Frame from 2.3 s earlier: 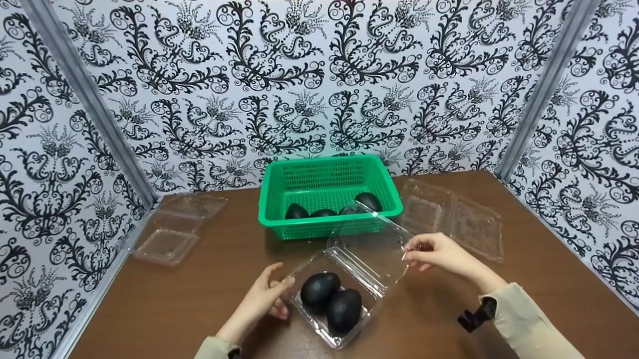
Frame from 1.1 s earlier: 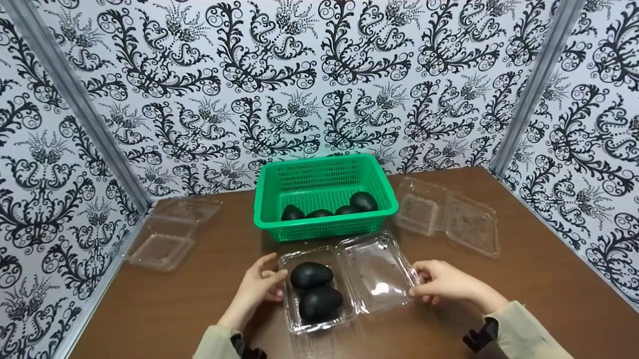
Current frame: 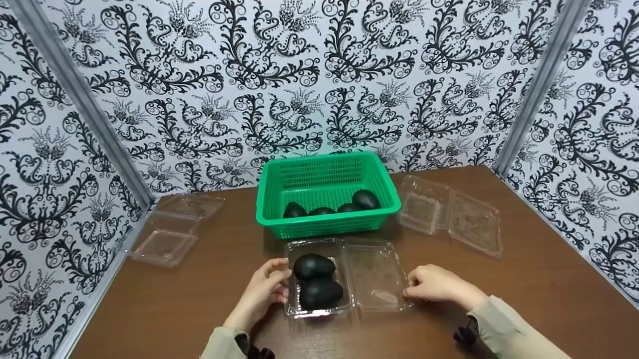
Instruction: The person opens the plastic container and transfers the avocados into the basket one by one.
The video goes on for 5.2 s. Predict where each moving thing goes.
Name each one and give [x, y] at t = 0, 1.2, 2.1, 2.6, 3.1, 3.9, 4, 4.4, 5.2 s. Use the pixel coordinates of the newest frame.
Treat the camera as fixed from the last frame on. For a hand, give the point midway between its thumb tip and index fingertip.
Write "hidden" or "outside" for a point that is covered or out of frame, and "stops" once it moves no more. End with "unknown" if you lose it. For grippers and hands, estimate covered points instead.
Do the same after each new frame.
right hand: [414, 295] [357, 268] [308, 270] [305, 271] [304, 271] [306, 271] [305, 270] [306, 266] [306, 259]

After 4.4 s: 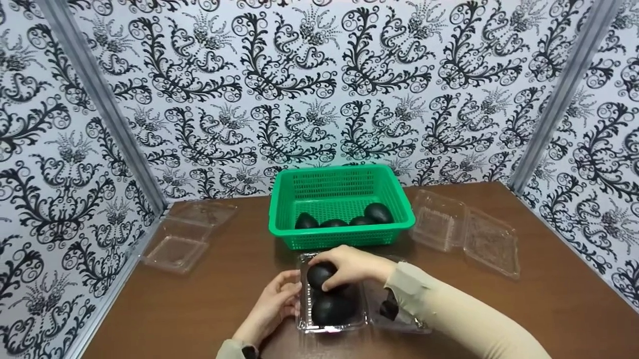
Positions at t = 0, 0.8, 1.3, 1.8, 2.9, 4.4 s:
dark avocado: [324, 274] [325, 268] [329, 265] [335, 254] [343, 201] [348, 186]
right hand: [318, 279] [318, 271] [322, 268] [328, 257] [337, 203] [342, 187]

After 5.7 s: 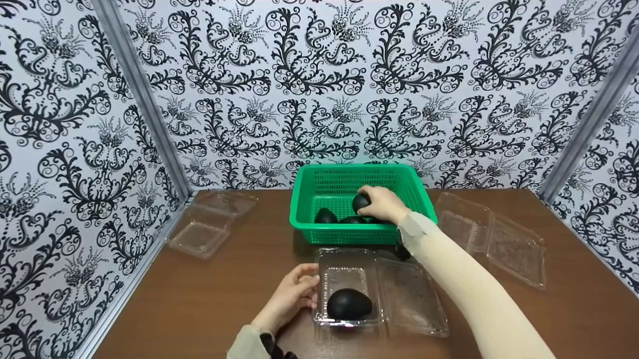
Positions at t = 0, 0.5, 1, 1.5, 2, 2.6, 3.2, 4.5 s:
right hand: [359, 204] [360, 204] [360, 205] [360, 205] [361, 206] [366, 207] [376, 206] [351, 262]

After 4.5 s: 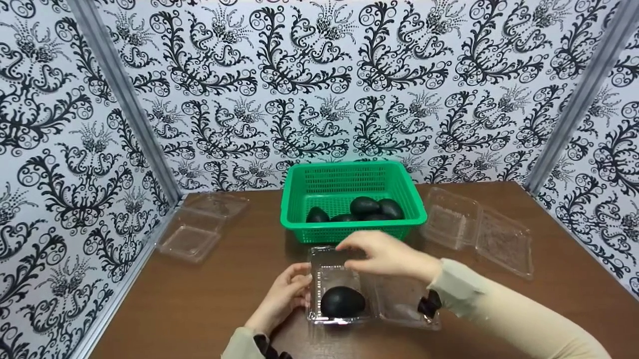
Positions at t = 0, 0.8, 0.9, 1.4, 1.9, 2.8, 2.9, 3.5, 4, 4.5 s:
dark avocado: [342, 302] [341, 302] [341, 302] [340, 301] [338, 301] [336, 295] [335, 292] [336, 265] [334, 244] [329, 216]
right hand: [343, 259] [333, 301] [332, 302] [331, 304] [330, 306] [328, 298] [328, 295] [328, 268] [326, 246] [322, 218]

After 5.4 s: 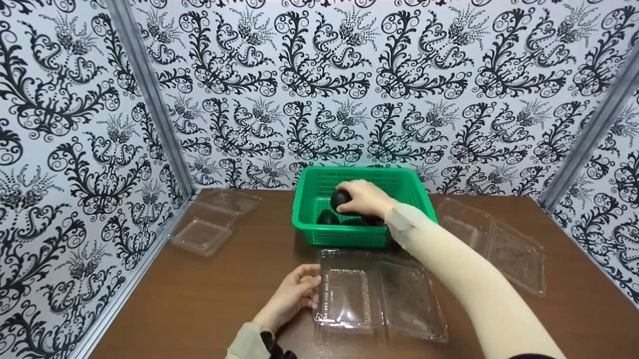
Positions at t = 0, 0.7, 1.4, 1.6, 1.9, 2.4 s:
right hand: [338, 202] [342, 205] [346, 206] [344, 207] [345, 209] [346, 212]

